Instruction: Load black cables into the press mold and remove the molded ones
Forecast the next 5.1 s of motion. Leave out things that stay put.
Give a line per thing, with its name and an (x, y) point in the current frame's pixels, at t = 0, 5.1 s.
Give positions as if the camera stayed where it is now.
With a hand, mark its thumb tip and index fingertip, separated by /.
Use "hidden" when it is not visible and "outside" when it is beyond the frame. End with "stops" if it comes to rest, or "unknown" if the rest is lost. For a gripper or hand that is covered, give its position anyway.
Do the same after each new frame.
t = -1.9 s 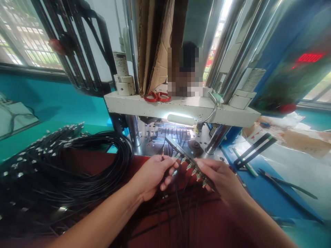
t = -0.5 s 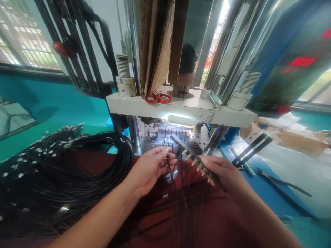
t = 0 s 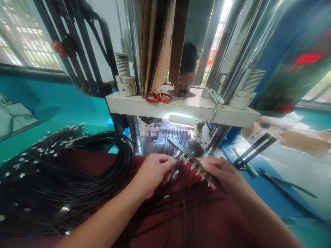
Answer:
metal connector fixture bar: (192, 160) (209, 186)
bunch of black cables with molded plugs: (172, 136) (98, 198)
left hand: (179, 160)/(179, 169) (110, 191)/(113, 176)
right hand: (201, 161)/(192, 163) (175, 148)/(179, 150)

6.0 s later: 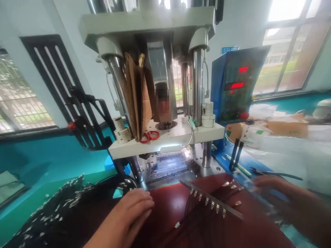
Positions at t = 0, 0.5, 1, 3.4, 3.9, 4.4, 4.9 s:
metal connector fixture bar: (212, 199) (209, 196) (209, 198) (170, 154) (170, 155) stops
bunch of black cables with metal plugs: (194, 217) (194, 217) (195, 220) (175, 187) stops
left hand: (146, 213)/(152, 204) (178, 187)/(184, 184) (181, 187)/(185, 184) (161, 162)/(159, 160) (179, 202)/(177, 193) (179, 198)/(178, 193) (169, 210)/(169, 211)

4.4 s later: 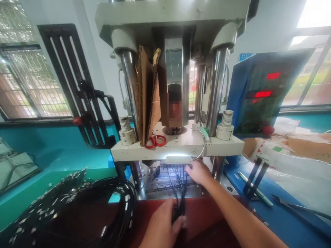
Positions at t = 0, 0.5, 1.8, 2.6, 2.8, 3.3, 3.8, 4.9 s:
bunch of black cables with metal plugs: (179, 198) (179, 201) (182, 202) (182, 201) (182, 202) (182, 203) (181, 202) (179, 205)
left hand: (181, 218)/(180, 211) (168, 232)/(167, 233) (172, 223)/(173, 226) (172, 224)/(173, 227) (173, 223)/(173, 227) (174, 210)/(173, 216) (170, 206)/(171, 211) (168, 208)/(170, 212)
right hand: (187, 165)/(188, 164) (186, 166)/(189, 166) (185, 165)/(186, 164) (181, 166)/(182, 162) (182, 166)/(183, 162) (177, 165)/(179, 162) (174, 165)/(174, 162) (166, 168)/(170, 164)

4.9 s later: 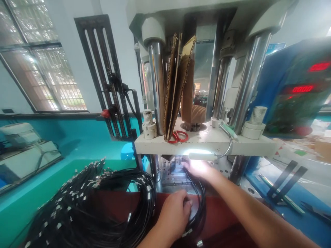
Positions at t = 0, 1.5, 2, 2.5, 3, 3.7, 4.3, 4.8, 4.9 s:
left hand: (189, 203)/(190, 207) (183, 167)/(189, 158) (190, 165)/(194, 158) (194, 158)/(194, 156) unknown
right hand: (184, 163)/(186, 160) (217, 176)/(210, 173) (218, 177)/(211, 174) stops

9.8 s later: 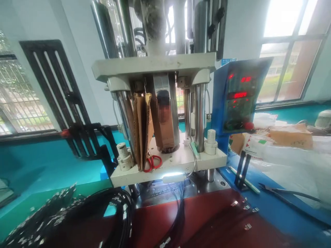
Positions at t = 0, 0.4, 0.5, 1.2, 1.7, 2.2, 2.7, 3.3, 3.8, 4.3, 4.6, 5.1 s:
bunch of black cables with metal plugs: (180, 214) (179, 215) (180, 215) (164, 222) (173, 223) stops
bunch of black cables with metal plugs: (222, 220) (222, 220) (222, 220) (222, 220) (222, 220) outside outside (206, 247) outside outside outside outside

